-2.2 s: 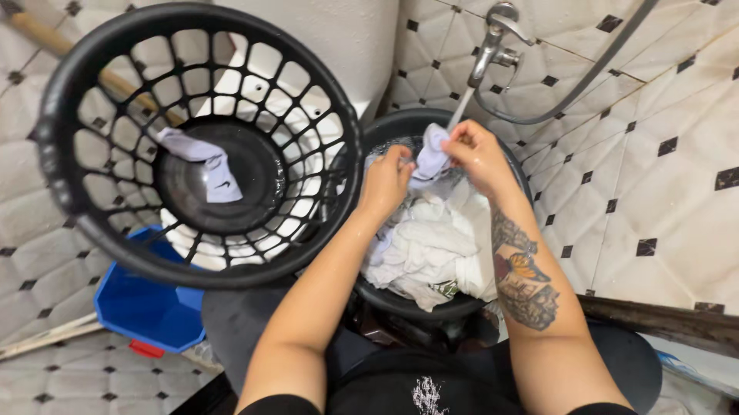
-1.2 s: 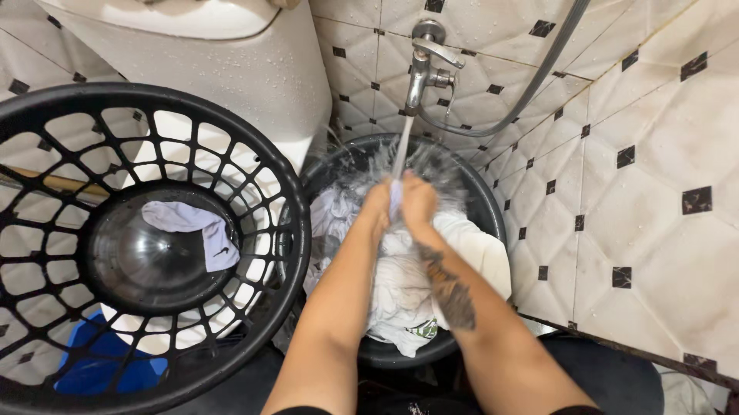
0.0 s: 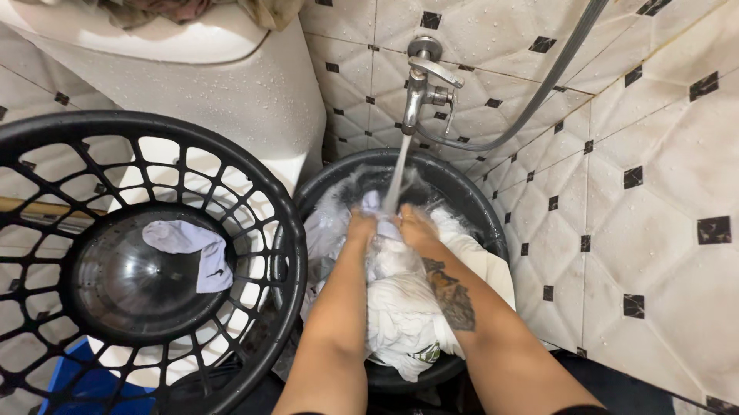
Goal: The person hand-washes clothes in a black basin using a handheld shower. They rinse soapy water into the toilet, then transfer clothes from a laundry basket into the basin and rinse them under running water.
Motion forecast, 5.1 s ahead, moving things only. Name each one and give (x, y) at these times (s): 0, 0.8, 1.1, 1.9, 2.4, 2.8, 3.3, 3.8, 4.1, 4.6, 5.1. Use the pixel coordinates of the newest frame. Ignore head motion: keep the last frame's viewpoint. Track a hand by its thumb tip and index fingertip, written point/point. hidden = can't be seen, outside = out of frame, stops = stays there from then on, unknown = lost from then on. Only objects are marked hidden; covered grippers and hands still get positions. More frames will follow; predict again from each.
lavender ankle sock: (379, 216) (393, 220) (398, 221) (451, 154) (352, 175) (190, 269) stops
gray and white sock: hidden hidden hidden hidden hidden (357, 221) (398, 224) (403, 229) (394, 217) stops
left hand: (375, 204)/(375, 207) (395, 191)/(395, 195) (387, 230)/(380, 204) (474, 183)/(466, 165) (366, 194)/(352, 193) (319, 191)/(311, 173) (385, 222)/(379, 218) (398, 196)/(404, 203) (391, 191)/(392, 196) (374, 200)/(379, 200) (397, 190)/(403, 194)
right hand: (405, 205)/(417, 205) (389, 195)/(396, 207) (408, 212)/(419, 207) (457, 177)/(443, 174) (380, 208)/(366, 210) (374, 208)/(371, 204) (417, 219)/(422, 214) (404, 188)/(400, 196) (406, 200)/(411, 209) (392, 210)/(396, 220) (406, 200)/(408, 210)

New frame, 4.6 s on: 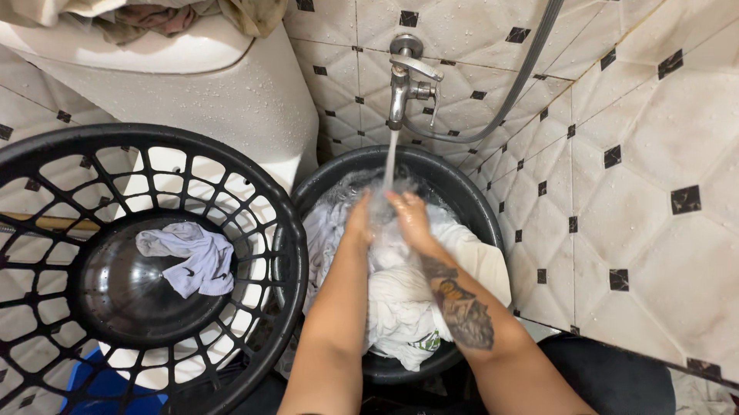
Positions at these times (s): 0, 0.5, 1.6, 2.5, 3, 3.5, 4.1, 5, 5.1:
gray and white sock: (383, 213) (387, 214) (450, 175) (321, 171) (172, 246) stops
white sock with gray sole: hidden hidden hidden hidden (401, 177) (392, 212) (405, 169) (385, 225) (390, 230)
left hand: (367, 194)/(372, 193) (388, 183)/(394, 186) (461, 189)/(449, 163) (324, 188)/(313, 173) (365, 183)/(378, 179) (371, 208)/(366, 202) (390, 157)/(395, 156) (372, 213)/(367, 217) (376, 226)/(368, 227)
right hand: (384, 201)/(388, 211) (396, 191)/(399, 200) (452, 183)/(426, 190) (370, 210)/(364, 203) (408, 180)/(408, 171) (408, 188)/(404, 184) (410, 181)/(413, 188) (401, 219)/(405, 216) (405, 220)/(408, 217)

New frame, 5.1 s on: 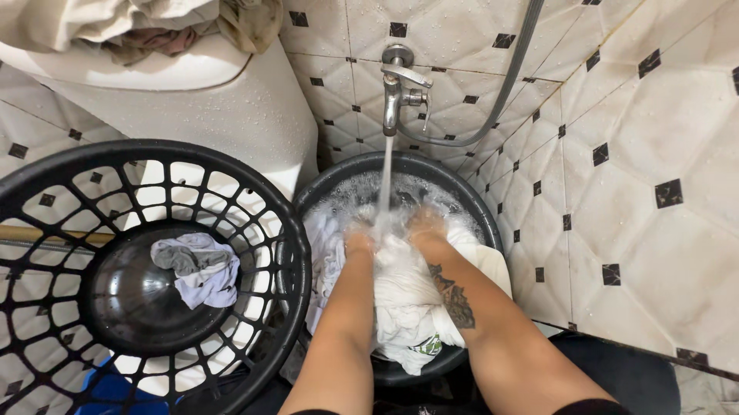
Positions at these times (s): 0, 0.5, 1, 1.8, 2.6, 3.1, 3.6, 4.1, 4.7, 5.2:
white sock with gray sole: (390, 231) (393, 185) (397, 208) (407, 194) (295, 215) (200, 232) (199, 263) stops
small pale gray sock: hidden hidden hidden hidden hidden (342, 218) (392, 218) (391, 216) (390, 214) (376, 199)
left hand: (376, 227)/(367, 228) (372, 166)/(381, 166) (384, 184)/(393, 190) (401, 183)/(399, 181) (418, 178)/(415, 184) (295, 190)/(283, 178) (379, 215)/(373, 211) (369, 179)/(382, 185) (379, 216)/(375, 210) (395, 193)/(398, 194)
right hand: (404, 220)/(407, 217) (405, 179)/(400, 177) (403, 191)/(410, 191) (423, 172)/(405, 191) (388, 235)/(387, 225) (351, 210)/(352, 200) (409, 215)/(416, 208) (372, 182)/(367, 189) (402, 205)/(405, 212) (377, 183)/(380, 190)

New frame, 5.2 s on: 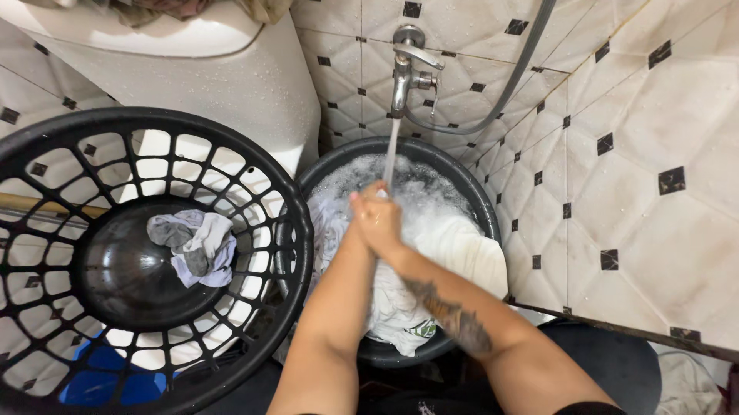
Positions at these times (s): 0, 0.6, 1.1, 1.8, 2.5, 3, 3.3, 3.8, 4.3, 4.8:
small pale gray sock: (380, 196) (397, 204) (461, 166) (196, 305) stops
pale lavender-gray sock: hidden hidden hidden (386, 184) (404, 169) (379, 206) (388, 204) (388, 211) (388, 217) (432, 166)
left hand: (399, 191)/(401, 193) (407, 209)/(395, 199) (400, 165)/(400, 165) (366, 210)/(368, 194) (377, 180)/(393, 182) (385, 200)/(380, 204) (379, 186)/(383, 199) (380, 193)/(389, 202) (390, 232)/(383, 220) (438, 174)/(436, 163)
right hand: (382, 180)/(385, 188) (407, 197)/(407, 200) (449, 149)/(445, 139) (380, 181)/(382, 179) (417, 157)/(418, 158) (377, 207)/(382, 208) (393, 187)/(396, 197) (375, 189)/(379, 208) (395, 200)/(401, 207) (439, 171)/(420, 177)

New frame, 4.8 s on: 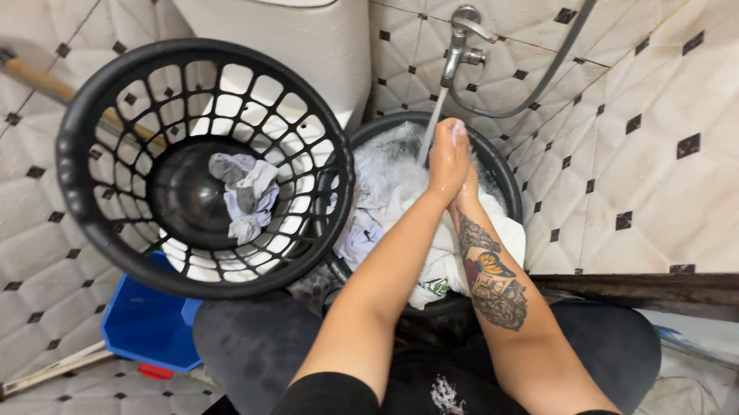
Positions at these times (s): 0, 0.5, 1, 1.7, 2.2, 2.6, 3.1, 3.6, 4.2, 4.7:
pale lavender-gray sock: (457, 134) (344, 175) (242, 212) stops
white sock with gray patches: hidden (368, 191) (411, 167) (409, 188) (419, 167) (412, 193) (411, 164) (413, 175) (419, 151) hidden
left hand: (463, 138)/(462, 130) (363, 129)/(338, 126) (408, 146)/(398, 138) (408, 180)/(407, 181) (399, 162)/(396, 162) (404, 184)/(397, 179) (423, 143)/(427, 146) (402, 162)/(406, 166) (407, 136)/(418, 141) (418, 159)/(425, 169)
right hand: (462, 144)/(444, 148) (378, 193)/(377, 184) (428, 145)/(429, 138) (411, 192)/(414, 188) (438, 164)/(444, 155) (425, 181)/(428, 179) (427, 143)/(425, 148) (426, 173)/(432, 170) (435, 162)/(430, 159) (418, 149)/(416, 154)

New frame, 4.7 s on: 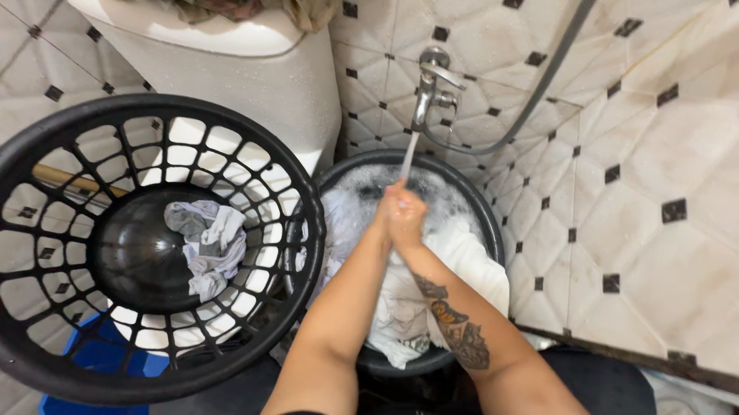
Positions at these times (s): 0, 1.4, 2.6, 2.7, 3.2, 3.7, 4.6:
white sock with gray patches: hidden (308, 168) (204, 238) stops
white sock with dark stripes: hidden hidden (411, 197) (410, 208) (393, 230) (399, 183) (401, 231)
left hand: (405, 186)/(413, 197) (416, 217)/(410, 211) (416, 187)/(422, 195) (420, 192)/(427, 199) (379, 220)/(372, 220) (377, 152)/(390, 157) (386, 220)/(375, 218)
right hand: (404, 182)/(403, 185) (371, 160)/(352, 149) (421, 163)/(416, 176) (420, 169)/(414, 178) (412, 223)/(412, 211) (410, 190)/(408, 183) (416, 223)/(414, 213)

